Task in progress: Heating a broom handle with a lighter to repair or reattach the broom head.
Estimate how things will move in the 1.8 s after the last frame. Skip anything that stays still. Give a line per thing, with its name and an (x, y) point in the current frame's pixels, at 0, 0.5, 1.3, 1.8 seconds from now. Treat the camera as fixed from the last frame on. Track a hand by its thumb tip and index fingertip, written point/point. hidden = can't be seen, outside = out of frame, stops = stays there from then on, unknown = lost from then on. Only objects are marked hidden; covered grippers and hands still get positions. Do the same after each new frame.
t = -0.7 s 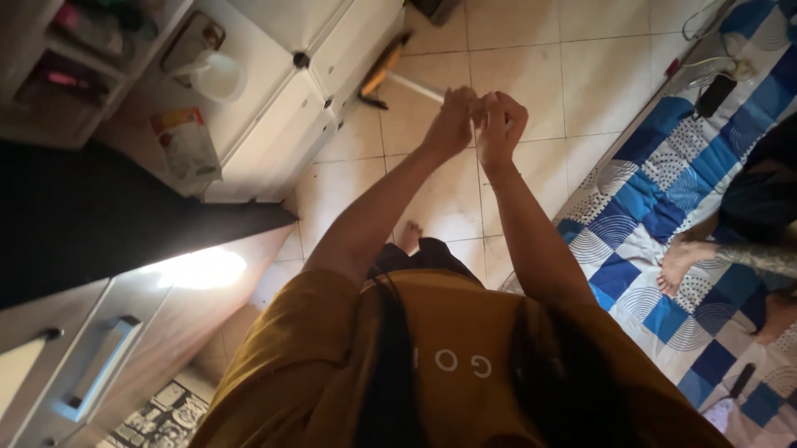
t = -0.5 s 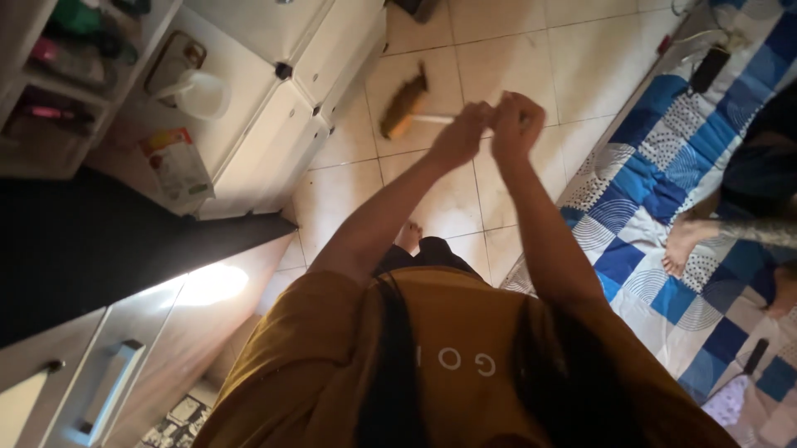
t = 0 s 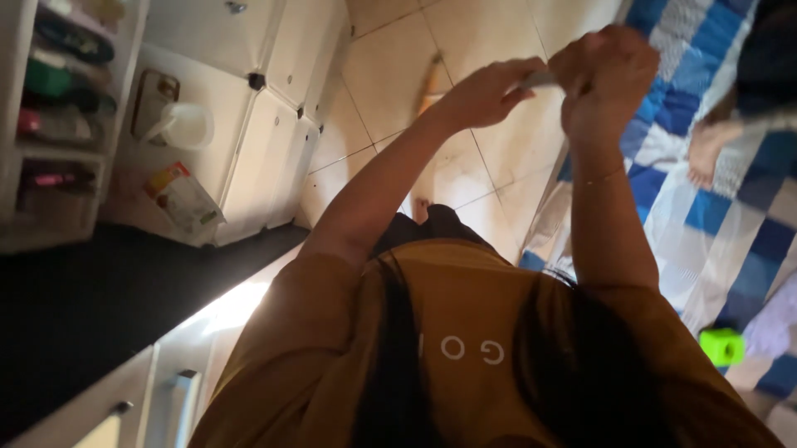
broom with white handle and yellow head: (533, 81) (482, 148) (394, 146) (511, 191)
left hand: (533, 96)/(538, 74) (476, 163)/(485, 139) (514, 171)/(516, 159) (505, 198)/(512, 181)
right hand: (614, 39)/(592, 61) (533, 100)/(526, 127) unknown

